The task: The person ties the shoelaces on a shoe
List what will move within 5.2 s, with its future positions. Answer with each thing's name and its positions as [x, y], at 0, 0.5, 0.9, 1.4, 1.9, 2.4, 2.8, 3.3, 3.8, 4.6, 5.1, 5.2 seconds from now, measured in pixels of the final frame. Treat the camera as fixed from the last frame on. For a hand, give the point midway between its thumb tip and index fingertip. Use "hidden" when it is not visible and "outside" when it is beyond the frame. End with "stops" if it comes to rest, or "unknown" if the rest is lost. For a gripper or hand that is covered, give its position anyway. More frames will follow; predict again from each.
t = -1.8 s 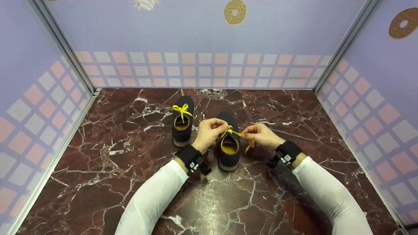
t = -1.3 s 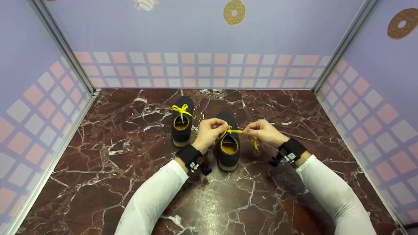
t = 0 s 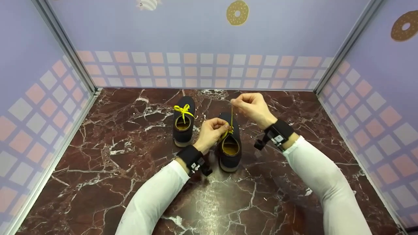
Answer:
yellow shoelace: [231, 127] [229, 125] [230, 130] [229, 131] [228, 130] [227, 130] [227, 130] [226, 130] [226, 129] [226, 132] [227, 135] [231, 135]
left hand: [227, 124] [228, 124] [227, 124] [227, 123] [225, 123] [221, 120] [218, 122] [217, 127] [216, 124] [227, 131] [228, 128] [229, 128]
right hand: [230, 102] [218, 100] [208, 112] [219, 111] [226, 120] stops

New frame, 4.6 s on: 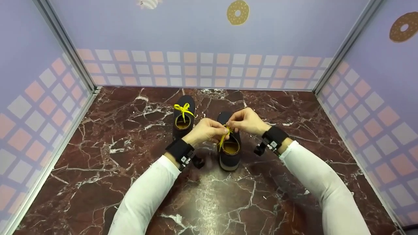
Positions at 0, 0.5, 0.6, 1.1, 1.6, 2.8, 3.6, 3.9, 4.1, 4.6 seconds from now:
yellow shoelace: [226, 131] [227, 133] [231, 134] [236, 136] [237, 133] [230, 133] [229, 128] stops
left hand: [227, 130] [228, 126] [229, 127] [235, 130] [237, 133] [227, 124] stops
right hand: [225, 123] [226, 122] [225, 122] [225, 122] [227, 121] [226, 121] [227, 130] [229, 131] stops

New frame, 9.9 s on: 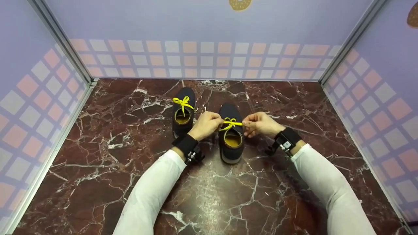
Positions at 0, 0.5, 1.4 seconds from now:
dark shoe with yellow insole: [231, 134] [231, 134] [225, 125]
yellow shoelace: [232, 123] [232, 123] [225, 113]
left hand: [219, 123] [220, 120] [217, 112]
right hand: [240, 122] [239, 120] [228, 109]

